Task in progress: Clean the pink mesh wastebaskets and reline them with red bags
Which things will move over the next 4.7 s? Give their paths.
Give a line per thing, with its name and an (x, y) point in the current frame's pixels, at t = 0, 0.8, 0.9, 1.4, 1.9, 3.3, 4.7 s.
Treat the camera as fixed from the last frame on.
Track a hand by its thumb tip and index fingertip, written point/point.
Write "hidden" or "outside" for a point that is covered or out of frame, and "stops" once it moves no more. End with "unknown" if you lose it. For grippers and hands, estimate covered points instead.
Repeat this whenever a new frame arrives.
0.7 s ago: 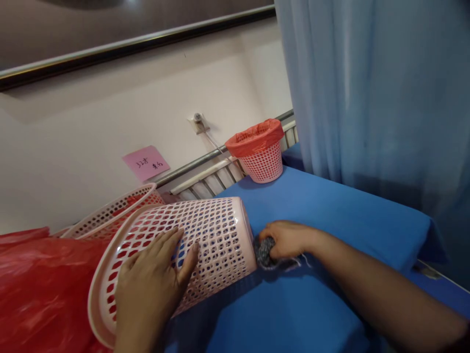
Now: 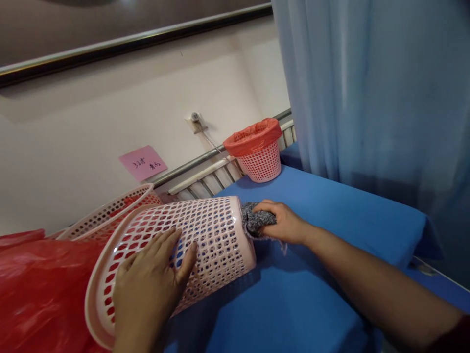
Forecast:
grey cleaning cloth: (256, 219) (258, 240) (255, 224) (254, 212) (253, 224) (264, 258) (251, 230)
right hand: (262, 231)/(250, 221) (264, 243)/(256, 236) (261, 233)/(251, 222) (258, 223)/(249, 207) (258, 224)/(249, 212) (273, 254)/(262, 253) (253, 230)/(245, 220)

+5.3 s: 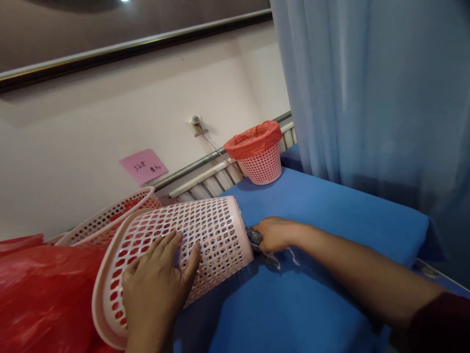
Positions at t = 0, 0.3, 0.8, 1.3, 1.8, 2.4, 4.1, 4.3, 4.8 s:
empty pink mesh wastebasket: (174, 261) (174, 260) (175, 258) (178, 257) (178, 257) (179, 253) (226, 249) (211, 260) (214, 252)
grey cleaning cloth: (255, 239) (249, 208) (244, 235) (251, 192) (254, 232) (247, 220) (164, 271) (215, 194) (259, 192)
left hand: (192, 243)/(182, 235) (193, 243)/(181, 234) (192, 245)/(182, 235) (195, 246)/(184, 235) (197, 248)/(186, 237) (182, 283)/(146, 263) (189, 288)/(185, 264) (188, 289)/(186, 264) (189, 286)/(184, 261)
right hand: (265, 248)/(260, 243) (252, 219)/(243, 207) (257, 253)/(239, 246) (255, 210)/(241, 198) (259, 242)/(251, 237) (254, 237)/(242, 219) (198, 282)/(163, 283) (223, 222)/(203, 204) (258, 197)/(259, 183)

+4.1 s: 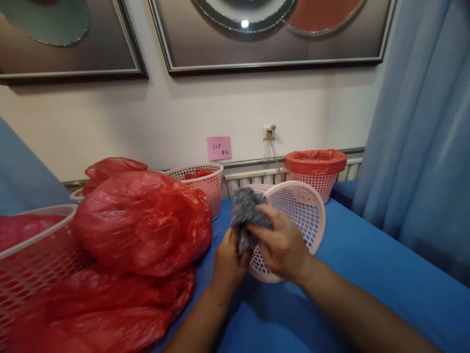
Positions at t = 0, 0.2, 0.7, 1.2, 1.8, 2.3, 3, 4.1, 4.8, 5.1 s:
empty pink mesh wastebasket: (283, 227) (271, 229) (271, 225) (268, 221) (264, 213) (269, 214) (272, 221) (272, 219) (267, 213) (267, 214)
grey cleaning cloth: (248, 216) (297, 182) (314, 200) (311, 217) (268, 263) (268, 247) (303, 192) (277, 178) (299, 233) (308, 255)
left hand: (248, 240)/(248, 223) (249, 240)/(251, 222) (248, 239)/(247, 220) (251, 235)/(247, 219) (254, 237)/(251, 220) (239, 235)/(252, 222) (258, 242)/(256, 222) (248, 236)/(252, 222) (259, 238)/(254, 222) (258, 238)/(253, 221)
right hand: (265, 236)/(248, 222) (292, 205)/(286, 185) (313, 203)/(315, 193) (313, 212)/(311, 214) (269, 277)/(262, 265) (274, 280)/(260, 266) (302, 186)/(301, 179) (284, 192)/(275, 181) unknown

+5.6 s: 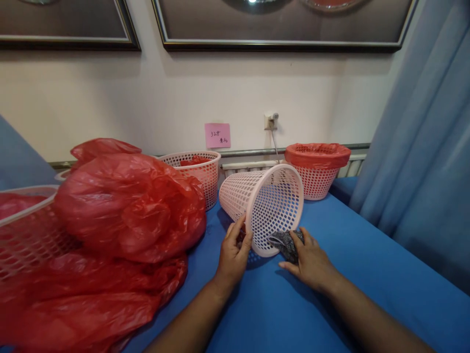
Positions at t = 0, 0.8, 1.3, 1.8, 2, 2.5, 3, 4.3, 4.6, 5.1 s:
grey cleaning cloth: (286, 244) (297, 150) (258, 180) (300, 220) (292, 230) (269, 264) (257, 187) (292, 229) (284, 247) (275, 227)
left hand: (251, 232)/(248, 214) (258, 242)/(253, 220) (257, 241)/(253, 219) (255, 239)/(250, 217) (254, 238)/(247, 215) (251, 232)/(247, 215) (243, 234)/(248, 215) (253, 236)/(247, 214) (244, 228)/(242, 213) (243, 229)/(246, 217)
right hand: (286, 259)/(290, 232) (300, 169)/(296, 144) (270, 186)/(254, 186) (303, 222)/(298, 216) (300, 237)/(290, 230) (279, 276)/(261, 259) (269, 199)/(257, 183) (301, 235)/(289, 227) (297, 263)/(277, 251) (288, 240)/(274, 221)

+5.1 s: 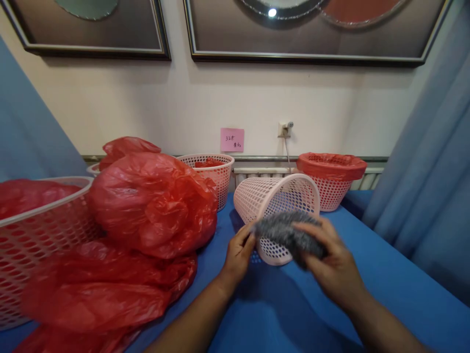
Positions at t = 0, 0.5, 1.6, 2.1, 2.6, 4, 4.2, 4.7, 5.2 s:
empty pink mesh wastebasket: (278, 214) (277, 212) (281, 219) (283, 216) (292, 218) (293, 217) (292, 223) (302, 216) (288, 217)
grey cleaning cloth: (291, 233) (259, 244) (319, 170) (251, 231) (286, 269) (272, 256) (299, 249) (289, 245) (296, 242)
left hand: (257, 232)/(259, 220) (240, 224)/(258, 220) (260, 234)/(261, 218) (262, 242)/(263, 234) (256, 235)/(256, 218) (260, 232)/(256, 220) (257, 229)/(256, 222) (282, 268)/(279, 266) (248, 231)/(249, 229)
right hand: (303, 248)/(290, 227) (259, 272)/(244, 267) (325, 184)/(326, 172) (266, 241)/(250, 238) (301, 275)/(288, 279) (281, 276)/(268, 255) (312, 261)/(297, 253) (301, 263)/(288, 246) (311, 255)/(294, 244)

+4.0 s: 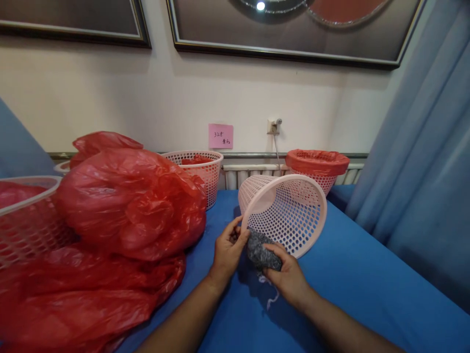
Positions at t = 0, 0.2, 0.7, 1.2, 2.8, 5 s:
empty pink mesh wastebasket: (282, 214) (281, 220) (291, 212) (277, 213) (276, 212) (260, 207)
grey cleaning cloth: (262, 253) (288, 244) (279, 241) (285, 237) (283, 241) (288, 234)
left hand: (249, 229)/(246, 218) (246, 227)/(245, 220) (272, 263)/(269, 262) (238, 229)/(239, 227) (256, 241)/(253, 249) (259, 246)/(258, 249)
right hand: (271, 271)/(258, 251) (301, 255)/(287, 248) (290, 258)/(278, 242) (299, 249)/(283, 240) (301, 254)/(286, 241) (291, 248)/(285, 242)

